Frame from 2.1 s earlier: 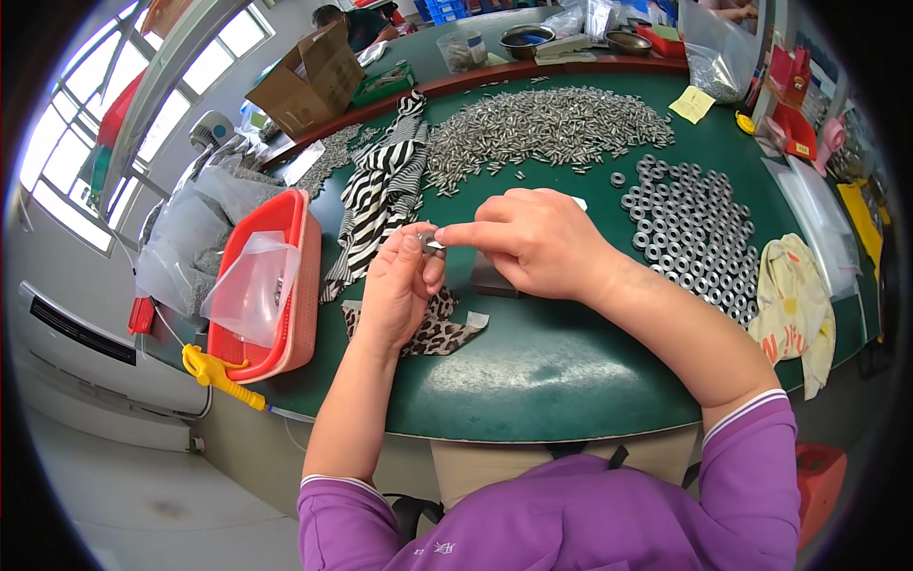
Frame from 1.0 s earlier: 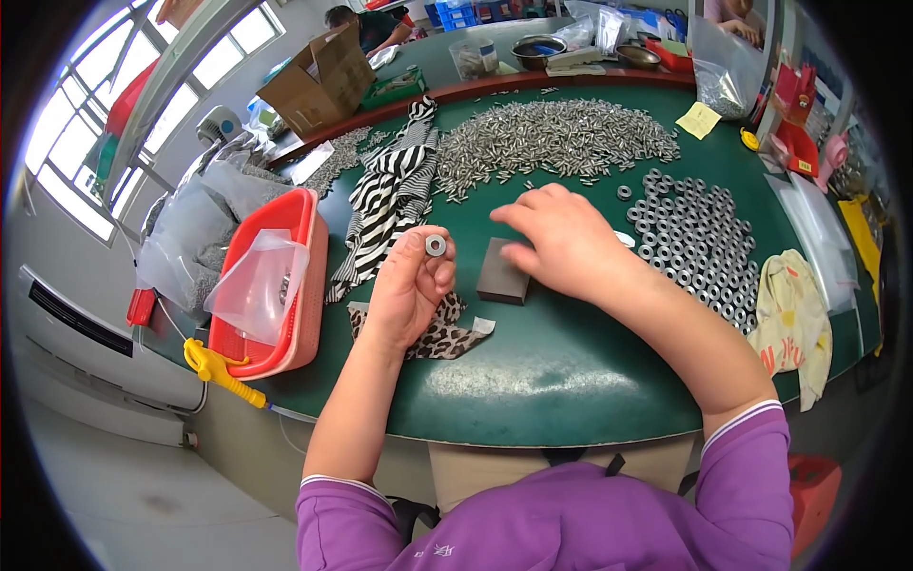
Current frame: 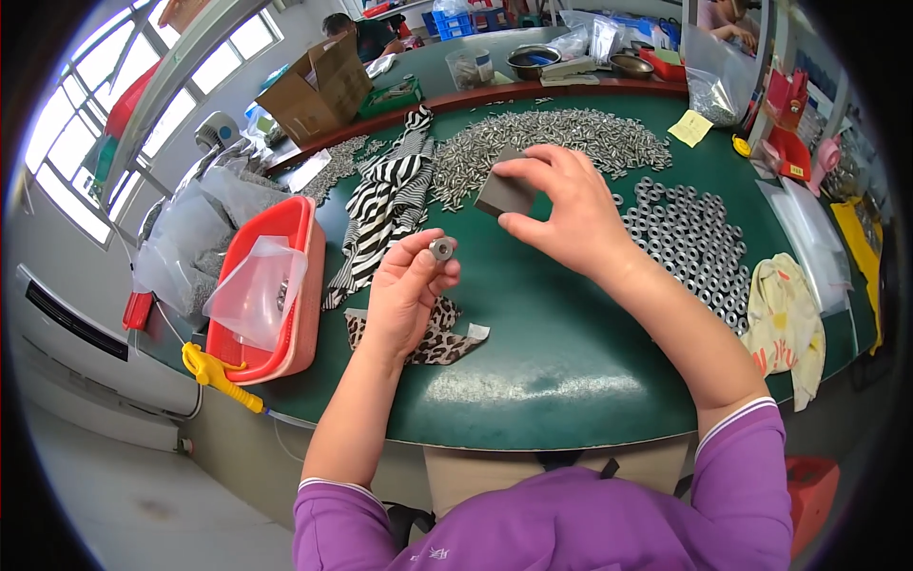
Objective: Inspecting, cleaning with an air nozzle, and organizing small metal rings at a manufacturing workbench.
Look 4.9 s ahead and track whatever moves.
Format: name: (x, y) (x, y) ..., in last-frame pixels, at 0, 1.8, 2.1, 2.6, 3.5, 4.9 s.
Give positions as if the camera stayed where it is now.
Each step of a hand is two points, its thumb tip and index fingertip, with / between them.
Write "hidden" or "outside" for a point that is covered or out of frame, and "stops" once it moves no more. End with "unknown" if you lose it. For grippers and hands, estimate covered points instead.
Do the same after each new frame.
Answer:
dark gray rectangular block: (506, 187) (496, 197) (467, 223) (469, 228) (445, 282) (498, 194)
left hand: (428, 252)/(437, 233) (440, 262)/(400, 210) (438, 261)/(401, 208) (442, 260)/(405, 210) (436, 263)/(416, 220) (433, 262)/(426, 224)
right hand: (508, 221)/(501, 174) (487, 251)/(476, 200) (480, 267)/(468, 220) (480, 272)/(466, 220) (466, 315)/(442, 266) (502, 225)/(497, 181)

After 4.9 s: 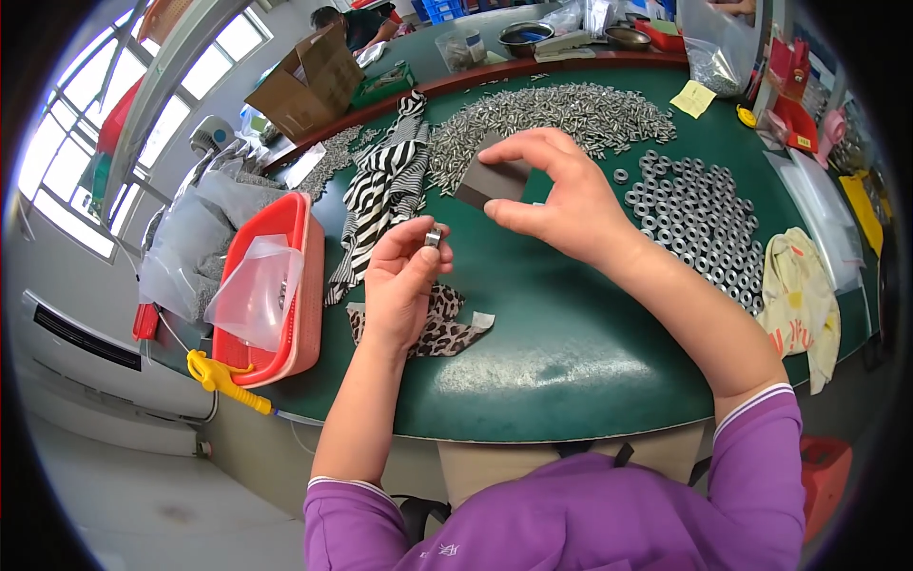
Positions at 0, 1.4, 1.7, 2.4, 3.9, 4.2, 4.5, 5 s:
dark gray rectangular block: (494, 176) (483, 187) (477, 188) (430, 285) (485, 180) (489, 167) (447, 231) (480, 177)
left hand: (433, 251)/(424, 211) (431, 249)/(409, 205) (427, 246)/(409, 203) (410, 237)/(413, 204) (428, 249)/(406, 201) (431, 250)/(405, 198) (419, 248)/(400, 202) (428, 249)/(428, 216)
right hand: (502, 209)/(494, 163) (486, 241)/(472, 184) (488, 228)/(477, 173) (458, 318)/(426, 263) (495, 229)/(478, 175) (500, 213)/(485, 152) (470, 273)/(444, 214) (492, 215)/(483, 157)

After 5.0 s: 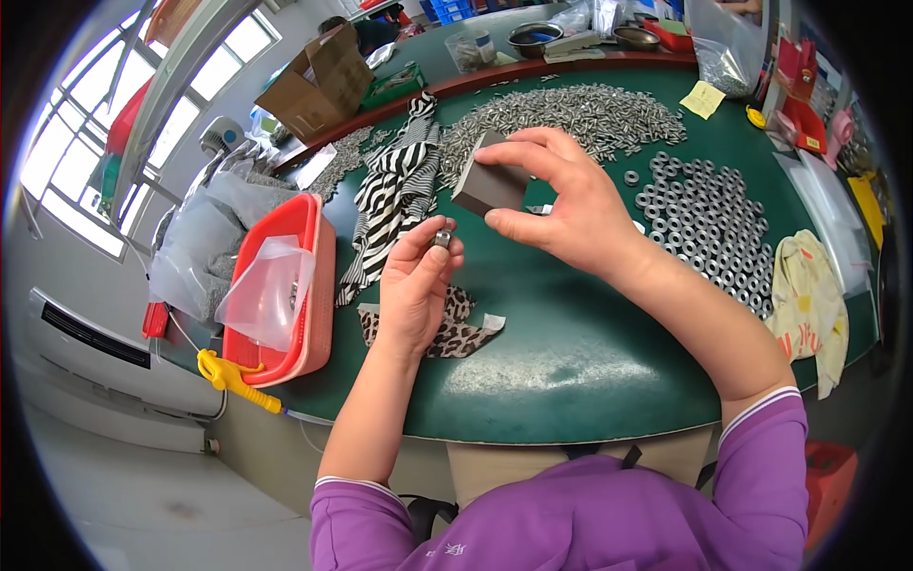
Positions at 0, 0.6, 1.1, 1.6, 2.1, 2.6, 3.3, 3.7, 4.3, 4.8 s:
dark gray rectangular block: (491, 178) (474, 206) (498, 176) (455, 254) (475, 206) (450, 260) (453, 257) (475, 206) (493, 189) (491, 189)
right hand: (502, 216)/(493, 158) (491, 244)/(477, 186) (508, 216)/(496, 160) (473, 294)/(447, 235) (482, 253)/(468, 186) (472, 290)/(443, 228) (472, 298)/(446, 234) (488, 252)/(473, 189) (502, 226)/(490, 167) (499, 228)/(484, 169)

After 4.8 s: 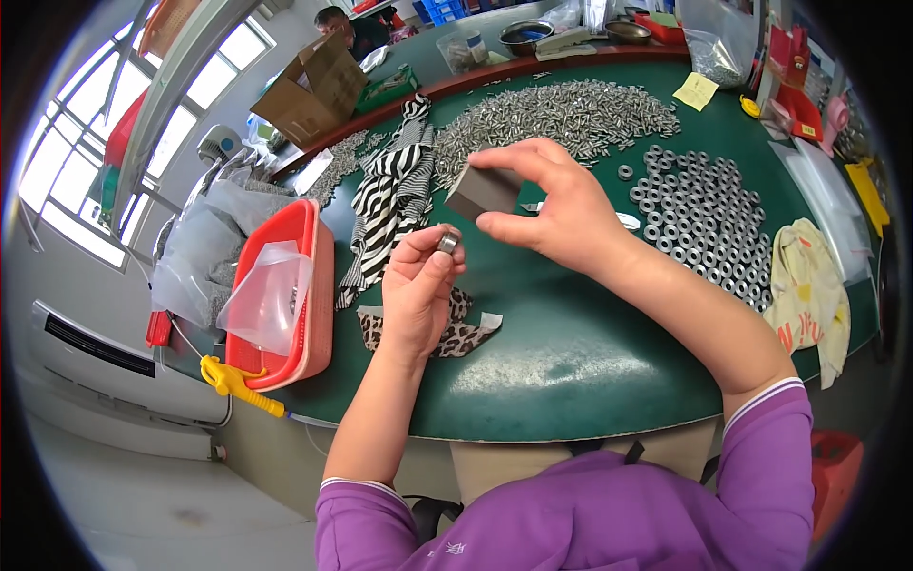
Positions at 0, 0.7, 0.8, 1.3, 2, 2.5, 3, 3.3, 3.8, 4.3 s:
dark gray rectangular block: (484, 188) (456, 217) (492, 184) (472, 194) (482, 191) (479, 191) (486, 181) (455, 227) (446, 266) (477, 198)
right hand: (493, 227)/(477, 169) (477, 253)/(458, 192) (490, 226)/(476, 168) (492, 230)/(476, 169) (489, 233)/(475, 177) (487, 236)/(473, 175) (500, 216)/(488, 158) (472, 275)/(451, 214) (465, 302)/(434, 243) (490, 242)/(470, 182)

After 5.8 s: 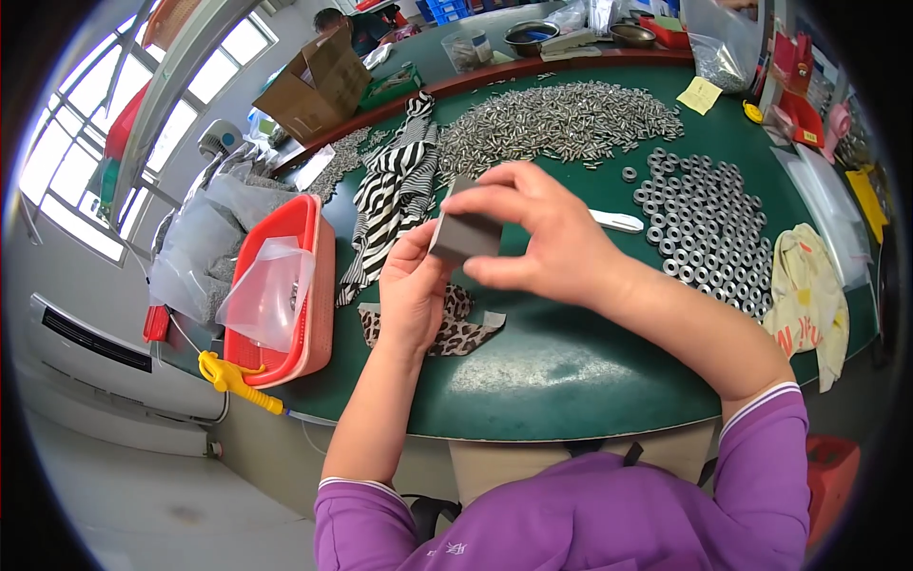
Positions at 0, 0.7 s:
left hand: (440, 247)/(439, 219) (468, 256)/(421, 203)
right hand: (480, 265)/(459, 208) (520, 248)/(463, 167)

